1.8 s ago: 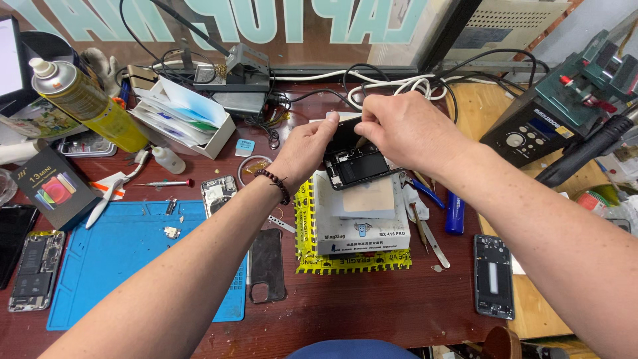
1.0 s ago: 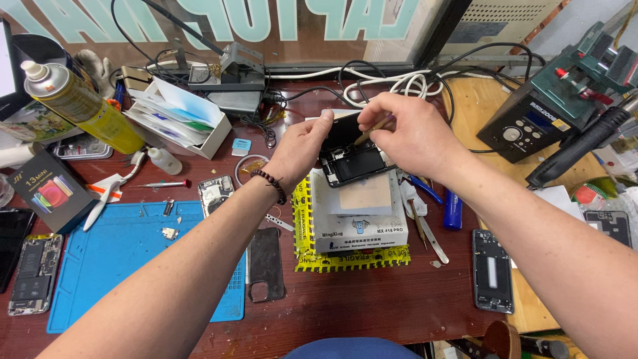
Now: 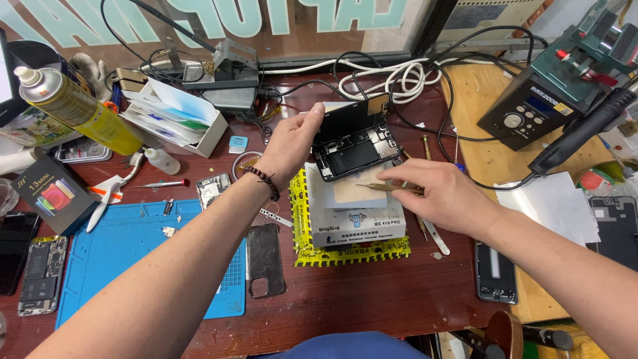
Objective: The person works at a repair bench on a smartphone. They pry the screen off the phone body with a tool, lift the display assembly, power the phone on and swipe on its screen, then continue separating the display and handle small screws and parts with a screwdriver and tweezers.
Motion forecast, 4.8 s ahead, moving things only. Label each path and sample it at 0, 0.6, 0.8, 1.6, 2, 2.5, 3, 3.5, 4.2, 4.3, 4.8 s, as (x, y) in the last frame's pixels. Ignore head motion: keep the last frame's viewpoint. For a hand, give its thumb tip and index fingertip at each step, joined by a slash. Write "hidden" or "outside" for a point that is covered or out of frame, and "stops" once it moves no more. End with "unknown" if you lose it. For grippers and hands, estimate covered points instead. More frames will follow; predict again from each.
brass screwdriver with purple cap: (387, 186) hidden hidden (440, 85) (419, 104) (408, 148) (425, 105) (403, 107) (391, 110) (385, 112) (384, 113)
right hand: (395, 195)/(382, 173) (404, 201)/(360, 184) (408, 203)/(364, 184) (470, 79)/(457, 79) (402, 110)/(395, 118) (390, 110)/(379, 130) (426, 95)/(422, 93) (393, 112)/(401, 77) (386, 113)/(389, 90) (377, 116)/(388, 100) (372, 112)/(374, 101)

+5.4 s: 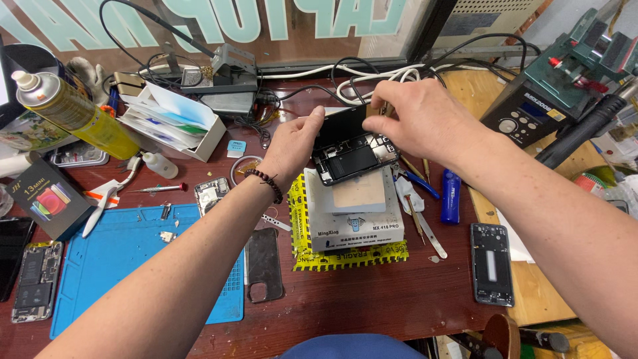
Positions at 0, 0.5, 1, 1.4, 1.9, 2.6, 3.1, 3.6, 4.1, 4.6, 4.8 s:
brass screwdriver with purple cap: (381, 112) (383, 125) (406, 134) (396, 181) (389, 192) (388, 196) (431, 115) (421, 109) (407, 120) stops
right hand: (374, 119)/(378, 108) (383, 118)/(375, 110) (411, 128)/(406, 117) (405, 175)/(401, 172) (400, 199)/(381, 180) (404, 203)/(370, 185) (452, 115)/(443, 114) (426, 98)/(432, 76) (403, 113)/(406, 94) stops

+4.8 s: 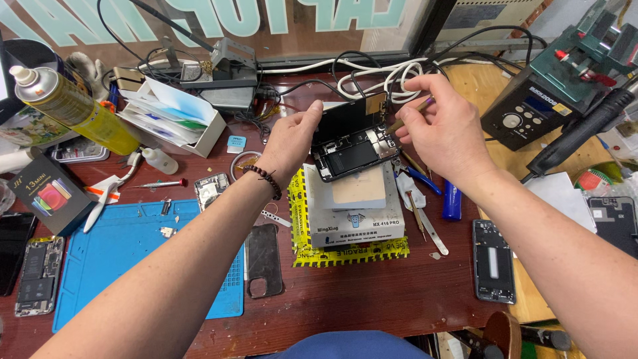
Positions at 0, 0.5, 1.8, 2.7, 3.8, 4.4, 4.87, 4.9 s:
brass screwdriver with purple cap: (409, 117) (411, 116) (398, 116) (388, 125) (393, 123) (411, 119) (403, 176) (403, 177)
right hand: (403, 110)/(406, 89) (404, 112)/(407, 90) (394, 112)/(396, 101) (382, 114)/(394, 111) (393, 114)/(391, 108) (408, 116)/(404, 108) (411, 175)/(409, 171) (410, 178)/(408, 174)

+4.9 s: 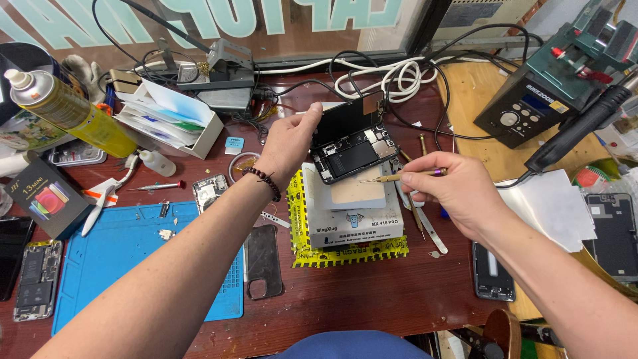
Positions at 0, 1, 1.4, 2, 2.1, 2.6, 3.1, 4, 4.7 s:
brass screwdriver with purple cap: (402, 177) (430, 101) (426, 102) (440, 136) (431, 146) hidden hidden hidden hidden
brass screwdriver with gold cap: (424, 145) (424, 145) (424, 145) (424, 145) (424, 145) (412, 147) (460, 100) (407, 90) (404, 90)
left hand: (318, 105)/(323, 123) (318, 107)/(323, 124) (314, 106)/(321, 123) (308, 109)/(317, 130) (307, 109)/(317, 133) (306, 113)/(318, 135) (303, 116)/(315, 134) (318, 109)/(324, 124) (318, 108)/(325, 126)
right hand: (409, 177)/(406, 173) (452, 102)/(452, 93) (438, 97)/(446, 76) (449, 132)/(455, 130) (436, 147)/(441, 144) (401, 157)/(405, 153) (422, 127)/(423, 122) (399, 100)/(411, 69) (396, 101)/(407, 69)

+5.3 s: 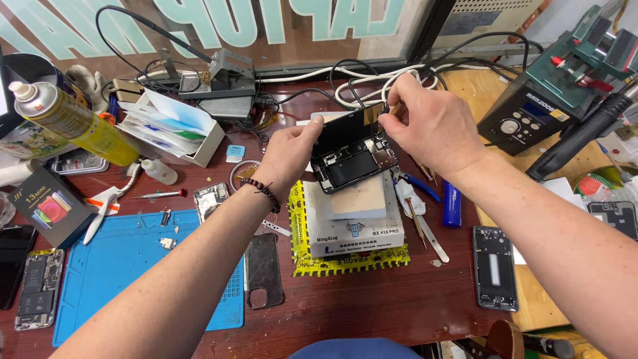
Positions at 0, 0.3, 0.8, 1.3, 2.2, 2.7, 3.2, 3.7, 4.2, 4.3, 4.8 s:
brass screwdriver with gold cap: (393, 116) (386, 114) (384, 117) (380, 122) (385, 112) (390, 113) (419, 140) (407, 185) (391, 196) (389, 196) (412, 193)
right hand: (385, 117)/(396, 103) (380, 117)/(386, 102) (381, 115)/(384, 107) (378, 108)/(387, 106) (385, 114)/(382, 103) (392, 115)/(380, 103) (422, 137)/(418, 125) (411, 182)/(406, 177) (401, 202)/(377, 183) (399, 202)/(370, 185) (406, 209)/(364, 185)

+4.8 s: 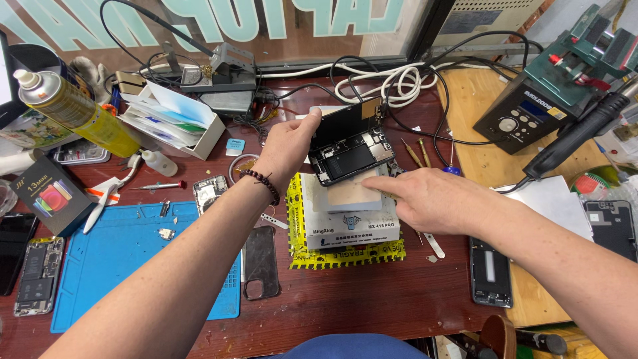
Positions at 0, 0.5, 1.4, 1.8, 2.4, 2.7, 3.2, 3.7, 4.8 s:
brass screwdriver with gold cap: (409, 189) (430, 187) (423, 160) (423, 160) (423, 160) (423, 160) (423, 160) (423, 160) hidden
thin metal pry tool: hidden hidden hidden (415, 219) (404, 142) (407, 137) (411, 129) (423, 134) (406, 131)
left hand: (317, 110)/(324, 130) (314, 112)/(323, 130) (302, 116)/(315, 135) (307, 115)/(318, 138) (333, 155)/(332, 146) (330, 142)/(329, 144) (332, 186)/(320, 160) (251, 210)/(253, 207) (345, 184)/(337, 118)
right hand: (403, 204)/(362, 180) (430, 188)/(417, 165) (416, 195)/(418, 196) (413, 207)/(413, 208) (416, 105)/(395, 120) (426, 109)/(409, 122) (423, 123)/(412, 129) (438, 137)/(433, 146) (410, 148)/(402, 148)

